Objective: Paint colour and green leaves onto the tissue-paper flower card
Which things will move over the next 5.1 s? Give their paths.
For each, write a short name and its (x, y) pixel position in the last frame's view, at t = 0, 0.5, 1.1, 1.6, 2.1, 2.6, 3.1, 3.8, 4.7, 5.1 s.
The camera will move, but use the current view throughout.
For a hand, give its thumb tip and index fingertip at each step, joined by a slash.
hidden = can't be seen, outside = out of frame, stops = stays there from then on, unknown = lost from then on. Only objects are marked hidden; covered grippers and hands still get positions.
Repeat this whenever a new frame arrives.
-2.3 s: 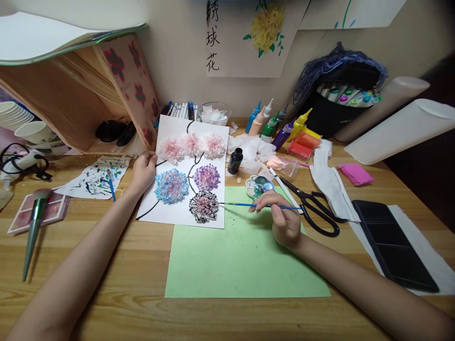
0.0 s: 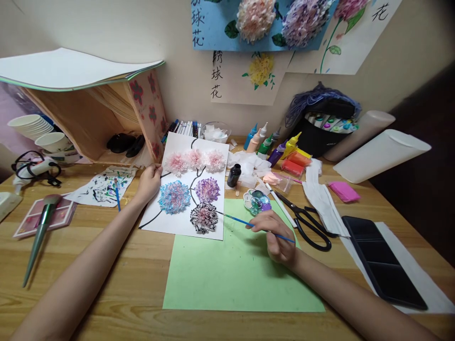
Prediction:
thin blue paintbrush: (255, 226) (257, 227) (246, 246) (248, 248) (247, 245) (289, 172) (271, 165) (273, 163) (280, 165) (261, 218)
right hand: (268, 232)/(253, 232) (268, 231)/(254, 233) (251, 257)/(238, 250) (254, 271)/(241, 255) (252, 259)/(239, 250) (301, 174)/(281, 180) (279, 161)/(265, 173) (288, 159)/(270, 170) (296, 164)/(274, 172) (270, 219)/(254, 221)

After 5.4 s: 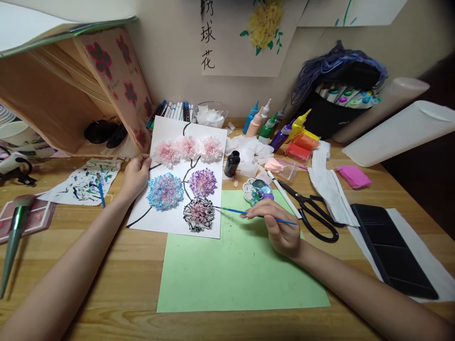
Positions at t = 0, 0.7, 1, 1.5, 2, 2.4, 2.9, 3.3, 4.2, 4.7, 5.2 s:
thin blue paintbrush: (255, 215) (256, 215) (255, 215) (254, 212) (313, 169) (270, 130) (253, 133) (256, 134) (260, 209) (256, 213) (257, 216)
right hand: (264, 216)/(249, 218) (267, 216)/(251, 218) (264, 215)/(248, 218) (263, 214)/(247, 215) (337, 167)/(297, 174) (280, 113)/(265, 137) (257, 120)/(251, 140) (264, 124)/(253, 141) (279, 200)/(264, 212) (271, 207)/(259, 218) (270, 211)/(258, 222)

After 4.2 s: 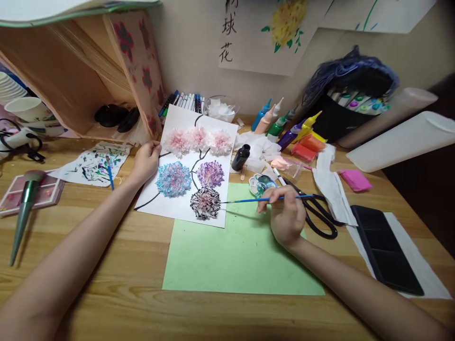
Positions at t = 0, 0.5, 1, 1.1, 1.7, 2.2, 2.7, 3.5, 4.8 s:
thin blue paintbrush: (269, 199) (264, 203) (265, 205) (265, 205) (265, 205) (264, 213) (268, 218) (267, 219) (266, 214)
right hand: (288, 192)/(272, 202) (279, 198)/(267, 207) (279, 201)/(266, 211) (279, 202)/(266, 212) (280, 203)/(267, 212) (279, 212)/(264, 220) (280, 218)/(265, 224) (281, 222)/(266, 229) (279, 214)/(266, 224)

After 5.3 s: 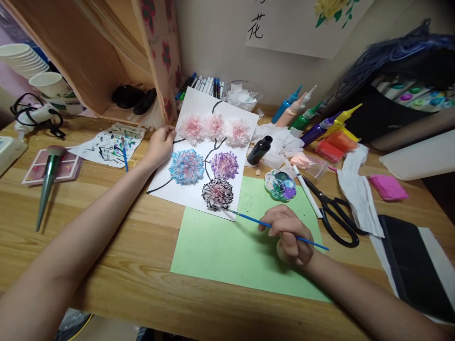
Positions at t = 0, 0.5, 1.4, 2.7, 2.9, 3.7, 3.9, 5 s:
white card with tissue-paper flowers: (207, 154) (209, 155) (207, 155) (202, 159) (192, 155) (116, 62) (119, 71) (152, 187)
thin blue paintbrush: (274, 228) (272, 228) (270, 227) (271, 188) (268, 196) (267, 206) (267, 207) (275, 211)
left hand: (174, 132)/(177, 134) (174, 132)/(178, 135) (174, 133)/(178, 135) (165, 130)/(170, 134) (149, 123)/(154, 126) outside outside/(29, 3) (105, 137)/(109, 143)
right hand: (284, 235)/(269, 237) (275, 230)/(264, 234) (276, 232)/(265, 236) (294, 181)/(290, 189) (291, 183)/(286, 193) (285, 185)/(280, 200) (285, 185)/(279, 200) (290, 191)/(289, 203)

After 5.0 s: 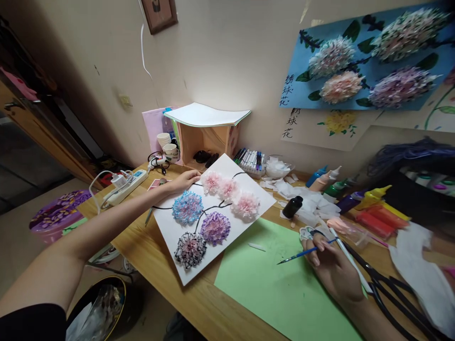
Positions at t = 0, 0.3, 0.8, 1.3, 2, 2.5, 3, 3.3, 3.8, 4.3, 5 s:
white card with tissue-paper flowers: (210, 213) (210, 220) (231, 215) (237, 212) stops
thin blue paintbrush: (308, 251) (319, 254) (315, 255) (286, 252) (219, 203) (182, 193) (180, 197) (180, 197) hidden hidden hidden
blue paintbrush with flat pale tip: hidden hidden hidden hidden hidden hidden hidden (192, 171) (266, 231) (250, 263) (244, 269)
left hand: (203, 178)/(201, 181) (208, 188)/(205, 190) (237, 187)/(236, 187) (234, 177)/(237, 180) (175, 188)/(177, 194) (165, 189)/(169, 194) (165, 190)/(168, 197) (167, 189)/(168, 197) (204, 195)/(202, 205) (196, 187)/(196, 196) (196, 188)/(197, 196)
right hand: (321, 239)/(323, 251) (331, 238)/(335, 250) (326, 238)/(333, 251) (299, 258)/(285, 255) (224, 211)/(216, 209) (184, 195)/(184, 196) (192, 192)/(197, 192) (189, 177)/(193, 179) (259, 219)/(251, 215) (235, 252)/(235, 258) (229, 257)/(233, 258)

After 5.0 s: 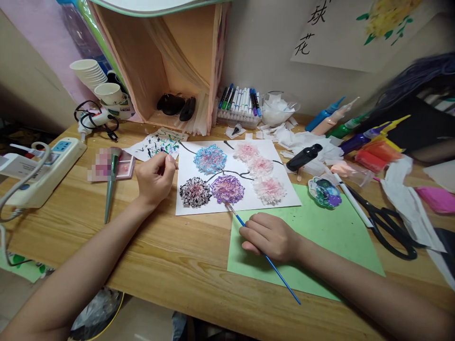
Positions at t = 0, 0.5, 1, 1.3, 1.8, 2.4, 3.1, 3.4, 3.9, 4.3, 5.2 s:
blue paintbrush with flat pale tip: (262, 250) (270, 256) (263, 249) (265, 247) (260, 256) (256, 245) (230, 237) (241, 240) (254, 147) (211, 151) (203, 150)
left hand: (171, 158)/(175, 170) (171, 157)/(175, 171) (172, 159)/(176, 172) (172, 159)/(176, 171) (173, 160)/(176, 174) (173, 160)/(176, 174) (171, 161)/(174, 174) (172, 161)/(175, 174) (177, 160)/(175, 172) (182, 171)/(183, 173) (182, 171)/(182, 173)
right hand: (244, 247)/(244, 240) (254, 253)/(246, 243) (245, 244)/(246, 240) (247, 242)/(247, 236) (243, 254)/(242, 244) (238, 236)/(236, 232) (214, 230)/(223, 229) (221, 228)/(228, 227) (236, 152)/(238, 160) (198, 156)/(209, 166) (192, 156)/(205, 166)

